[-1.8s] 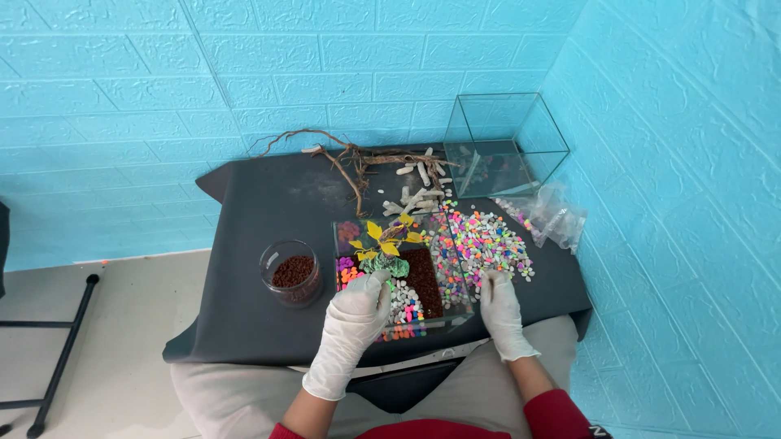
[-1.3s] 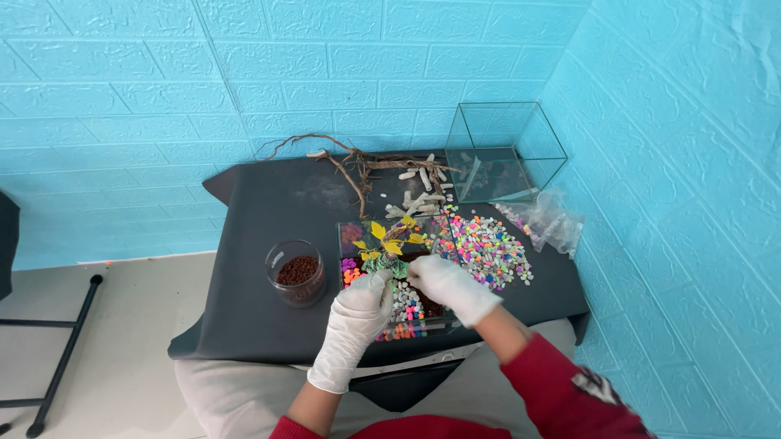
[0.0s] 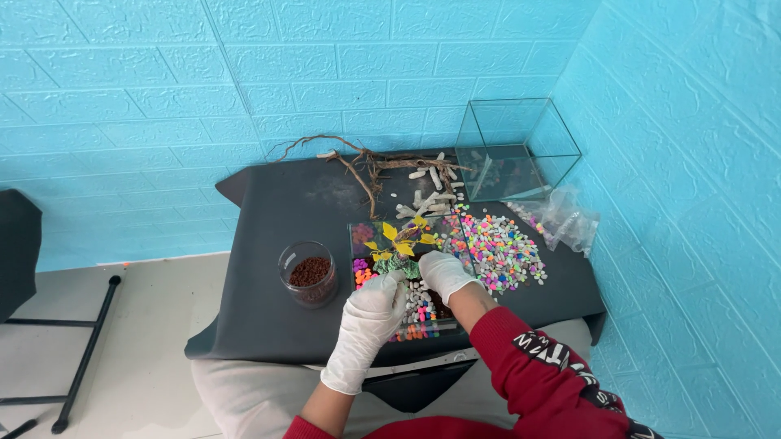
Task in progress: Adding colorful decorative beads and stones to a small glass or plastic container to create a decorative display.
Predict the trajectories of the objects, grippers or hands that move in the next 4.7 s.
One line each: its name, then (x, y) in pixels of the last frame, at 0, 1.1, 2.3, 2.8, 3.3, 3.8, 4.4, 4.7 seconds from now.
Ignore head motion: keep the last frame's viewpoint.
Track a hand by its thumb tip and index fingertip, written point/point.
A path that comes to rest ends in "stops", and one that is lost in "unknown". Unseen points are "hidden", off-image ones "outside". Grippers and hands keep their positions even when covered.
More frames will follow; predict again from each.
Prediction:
small white pebble: hidden hidden hidden hidden hidden hidden (491, 291) (499, 256)
right hand: (428, 280)/(433, 274) (428, 276)/(434, 276) (424, 282)/(431, 277) (429, 273)/(434, 272) (463, 253)/(454, 246) (488, 306)/(486, 297) (491, 297)/(489, 297) (497, 268)/(496, 255)

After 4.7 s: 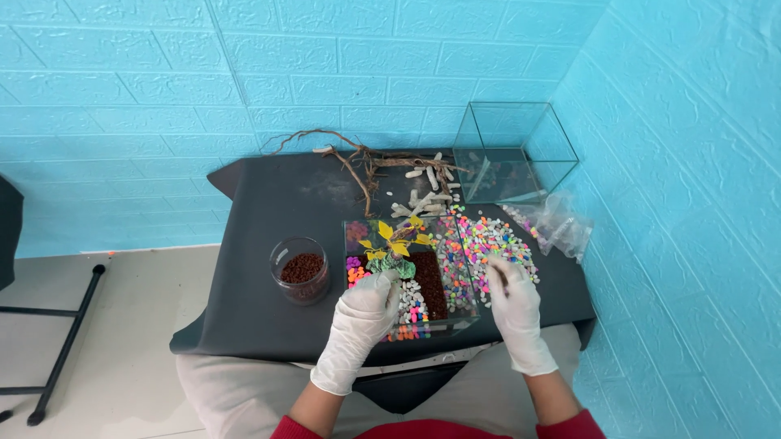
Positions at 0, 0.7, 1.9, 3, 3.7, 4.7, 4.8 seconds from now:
right hand: (489, 272)/(489, 258) (422, 276)/(424, 263) (432, 270)/(430, 265) (470, 311)/(473, 305) (417, 278)/(413, 273) (419, 280)/(426, 271) (417, 280)/(425, 272)

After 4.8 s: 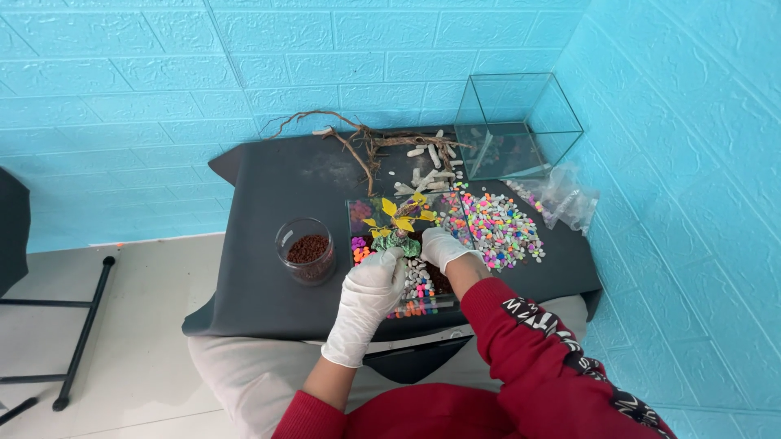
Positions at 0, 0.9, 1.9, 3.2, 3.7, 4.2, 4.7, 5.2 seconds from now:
right hand: (422, 259)/(430, 251) (425, 256)/(427, 249) (480, 273)/(483, 271) (425, 259)/(431, 252) (424, 254)/(431, 248) (422, 256)/(431, 249) (464, 228)/(455, 224) (476, 289)/(477, 278)

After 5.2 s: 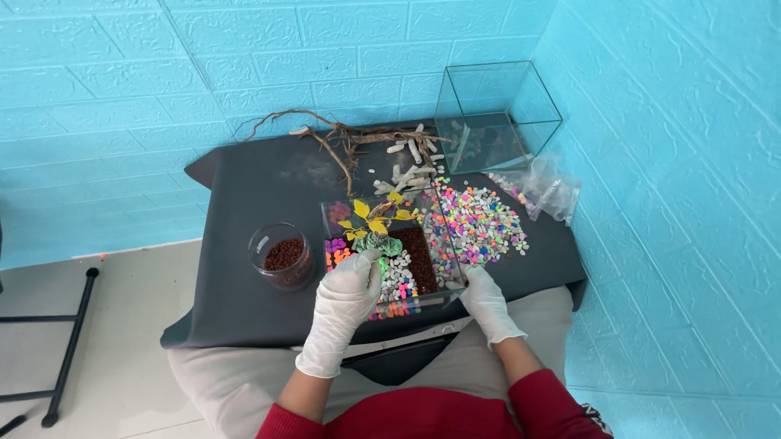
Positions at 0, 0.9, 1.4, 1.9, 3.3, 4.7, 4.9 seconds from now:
right hand: (459, 287)/(460, 275) (451, 286)/(455, 282) (464, 280)/(464, 276) (423, 249)/(423, 248) (410, 265)/(415, 257) (406, 240)/(405, 247) (452, 227)/(452, 241)

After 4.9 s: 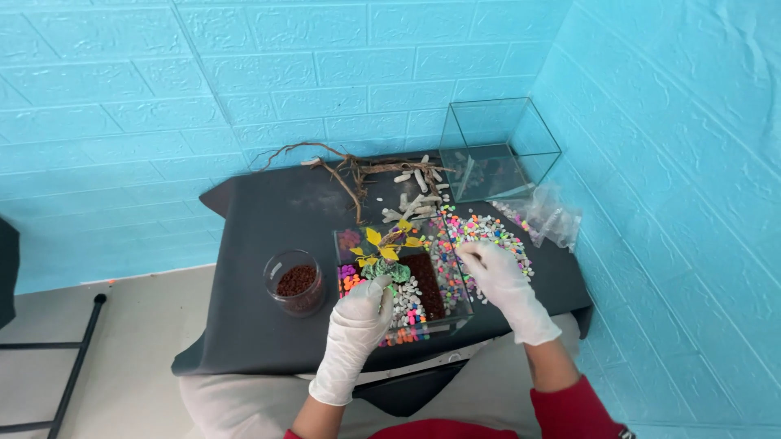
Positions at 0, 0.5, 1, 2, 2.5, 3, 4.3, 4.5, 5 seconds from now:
small white pebble: hidden hidden hidden hidden hidden hidden hidden (467, 277) (460, 256)
left hand: (384, 290)/(388, 279) (385, 286)/(390, 276) (387, 291)/(391, 282) (443, 302)/(442, 297) (436, 321)/(427, 316) (438, 328)/(424, 320) (445, 286)/(441, 284) (449, 277)/(443, 276) (460, 260)/(459, 249)
right hand: (460, 253)/(460, 268) (476, 311)/(467, 290) (463, 303)/(467, 299) (491, 270)/(491, 254) (479, 278)/(484, 262) (484, 278)/(489, 263) (465, 282)/(468, 276) (467, 279)/(470, 275) (470, 262)/(472, 253)

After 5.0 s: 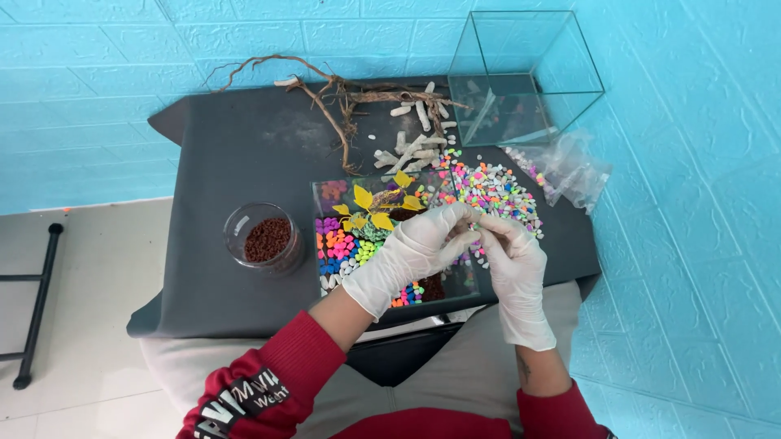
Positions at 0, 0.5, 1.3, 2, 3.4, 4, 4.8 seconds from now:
small white pebble: hidden hidden hidden hidden (517, 226) (496, 224) hidden
left hand: (474, 232)/(473, 218) (467, 236)/(467, 224) (431, 276)/(421, 271) (421, 287)/(415, 264) (380, 281)/(382, 271) (460, 257)/(459, 242) (436, 275)/(423, 268)
right hand: (483, 232)/(487, 221) (519, 227)/(510, 219) (481, 238)/(488, 223) (480, 239)/(489, 223) (520, 232)/(520, 223) (487, 228)/(497, 220) (485, 245)/(487, 237)

